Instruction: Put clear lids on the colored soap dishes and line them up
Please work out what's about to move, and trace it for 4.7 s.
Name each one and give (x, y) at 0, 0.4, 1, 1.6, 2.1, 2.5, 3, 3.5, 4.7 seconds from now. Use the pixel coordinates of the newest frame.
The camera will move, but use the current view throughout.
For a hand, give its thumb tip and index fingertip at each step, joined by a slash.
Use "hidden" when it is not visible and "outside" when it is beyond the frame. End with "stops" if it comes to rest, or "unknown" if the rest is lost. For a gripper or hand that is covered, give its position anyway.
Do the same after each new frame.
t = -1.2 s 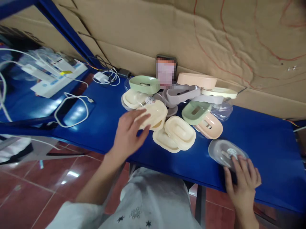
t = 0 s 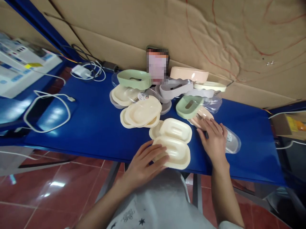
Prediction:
peach soap dish: (202, 117) (200, 140) (179, 162) (170, 159) (168, 157) (170, 159) (170, 158) (170, 159) (173, 156)
clear lid with sticker: (141, 97) (141, 97) (141, 97) (145, 104) (168, 152) (171, 163) (172, 159) (172, 161) (175, 158)
cream oval tray: (173, 153) (180, 165) hidden hidden hidden hidden hidden hidden hidden
left hand: (165, 163)/(168, 160) (172, 176)/(176, 171) (171, 173)/(174, 163) (153, 116)/(154, 104) (173, 175)/(174, 165) (146, 160)/(146, 143) (161, 172)/(161, 163) (159, 172)/(157, 166) (163, 170)/(163, 163)
right hand: (200, 130)/(201, 121) (209, 155)/(206, 151) (184, 174)/(178, 169) (173, 173)/(169, 167) (176, 168)/(173, 158) (176, 172)/(175, 165) (179, 168)/(172, 164) (181, 170)/(171, 168) (182, 167)/(176, 164)

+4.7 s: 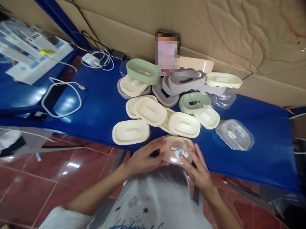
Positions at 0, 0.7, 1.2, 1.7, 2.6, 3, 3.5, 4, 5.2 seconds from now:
peach soap dish: (177, 149) (217, 153) (233, 139) stops
clear lid with sticker: (179, 151) (221, 156) (238, 139) stops
green soap dish: (195, 102) (195, 102) (195, 102) (195, 102) (179, 145) (169, 147) (166, 149) (166, 146) (174, 147)
cream oval tray: (131, 132) (130, 131) (175, 147) (177, 148) (157, 144) hidden hidden hidden hidden
left hand: (166, 162)/(167, 156) (133, 146)/(134, 140) (168, 158)/(171, 156) (168, 158)/(170, 156) (159, 157)/(162, 150) (156, 159)/(160, 151) (157, 162)/(161, 150) (156, 157)/(159, 149) (161, 154)/(167, 140)
right hand: (185, 162)/(180, 158) (212, 163)/(223, 156) (201, 139)/(203, 126) (198, 144)/(192, 138) (175, 159)/(170, 153) (178, 160)/(170, 155) (178, 162)/(169, 157) (177, 161)/(167, 158) (193, 162)/(188, 158)

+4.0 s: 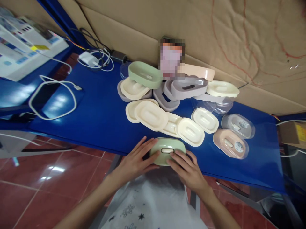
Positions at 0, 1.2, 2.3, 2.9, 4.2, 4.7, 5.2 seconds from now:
green soap dish: (167, 151) (175, 153) (173, 153) (263, 162) (233, 143) stops
clear lid with sticker: hidden (177, 150) (174, 152) (270, 165) (237, 142) stops
gray soap dish: (189, 87) (189, 87) (189, 87) (189, 87) (189, 87) (181, 111) (181, 151)
cream oval tray: (190, 132) (190, 132) (190, 132) (196, 131) (184, 152) (183, 152) hidden
left hand: (156, 162)/(160, 154) (162, 159)/(168, 145) (163, 164)/(168, 146) (183, 148)/(190, 141) (149, 140)/(158, 132) (172, 165)/(177, 157) (168, 162)/(175, 154)
right hand: (177, 167)/(167, 163) (192, 168)/(188, 164) (181, 163)/(175, 155) (252, 172)/(282, 176) (196, 141)/(191, 132) (187, 125)/(185, 119) (184, 168)/(178, 162)

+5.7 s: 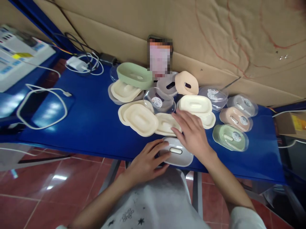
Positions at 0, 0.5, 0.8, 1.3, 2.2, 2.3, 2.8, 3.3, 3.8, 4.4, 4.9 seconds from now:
gray soap dish: (176, 152) (176, 153) (178, 154) (179, 157) (190, 151) (189, 150) (188, 150) (189, 149) (189, 148) (250, 108) (253, 107)
clear lid with sticker: (158, 101) (179, 142) (179, 153) (180, 156) (192, 149) (190, 148) (189, 148) (189, 147) (190, 147) (256, 106) (259, 104)
cream oval tray: (142, 120) (142, 120) (142, 120) (142, 120) (142, 120) (142, 120) (142, 120) (142, 120) (142, 120) (146, 125) (175, 150)
left hand: (166, 162)/(171, 155) (165, 162)/(169, 146) (165, 162)/(169, 143) (166, 164)/(172, 151) (179, 161)/(181, 143) (179, 161)/(182, 143) (179, 159)/(181, 142) (179, 158)/(182, 142) (180, 158)/(182, 141) (141, 142)/(147, 134) (165, 163)/(177, 161)
right hand: (176, 128)/(171, 115) (188, 158)/(188, 141) (188, 169)/(182, 159) (184, 171)/(177, 164) (194, 162)/(192, 155) (193, 163)/(189, 156) (191, 162)/(188, 155) (192, 161)/(194, 149) (191, 161)/(196, 144) (249, 118)/(270, 105) (186, 150)/(181, 138)

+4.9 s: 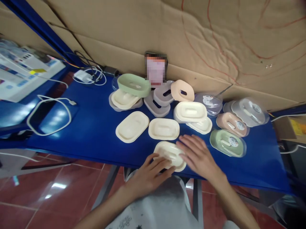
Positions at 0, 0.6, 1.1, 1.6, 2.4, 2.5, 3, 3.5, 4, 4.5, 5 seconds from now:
gray soap dish: (176, 116) (179, 115) (183, 144) (173, 155) (173, 154) (173, 154) (173, 153) (170, 155) (171, 156) stops
clear lid with sticker: (209, 103) (209, 103) (209, 103) (209, 103) (208, 110) (208, 110) (197, 134) (171, 152) (171, 154) stops
left hand: (162, 169)/(173, 167) (169, 169)/(174, 158) (168, 166)/(168, 145) (164, 165)/(169, 151) (165, 164)/(169, 149) (165, 164)/(169, 149) (164, 165)/(165, 143) (163, 164)/(164, 141) (162, 163)/(165, 142) (163, 164)/(165, 142) (163, 166)/(165, 143)
right hand: (182, 155)/(177, 144) (188, 129)/(185, 117) (186, 158)/(182, 151) (179, 169)/(167, 164) (208, 122)/(213, 110) (201, 124)/(207, 110) (193, 144)/(194, 124) (172, 168)/(165, 155) (171, 169)/(161, 160) (171, 168)/(162, 157) (171, 168)/(165, 155)

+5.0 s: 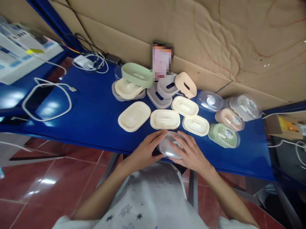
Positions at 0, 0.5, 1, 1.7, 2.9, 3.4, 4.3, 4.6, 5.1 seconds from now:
gray soap dish: (173, 146) (206, 138) (238, 121) (242, 121) stops
clear lid with sticker: (174, 144) (210, 135) (243, 119) (246, 121) stops
peach soap dish: (185, 85) (185, 85) (185, 85) (185, 85) (176, 136) (169, 134) (169, 137) (170, 138) (171, 139)
clear lid with sticker: (210, 101) (210, 101) (210, 101) (210, 101) (210, 101) (210, 101) (172, 135) (172, 135) (174, 138)
cream oval tray: (196, 125) (196, 125) (196, 125) (187, 134) (161, 130) hidden hidden hidden hidden
cream oval tray: (134, 116) (134, 116) (133, 117) (111, 117) stops
left hand: (165, 154)/(168, 132) (162, 151)/(167, 133) (136, 129)/(138, 122) (158, 134)/(162, 129) (160, 142)/(167, 133) (160, 141)/(161, 137) (163, 145)/(164, 125) (163, 145)/(165, 126) (161, 145)/(167, 130)
right hand: (171, 157)/(166, 144) (203, 149)/(210, 135) (235, 131)/(247, 118) (188, 148)/(180, 141) (176, 149)/(169, 144) (182, 137)/(175, 129) (170, 149)/(167, 133) (169, 149)/(165, 133) (171, 152)/(170, 138)

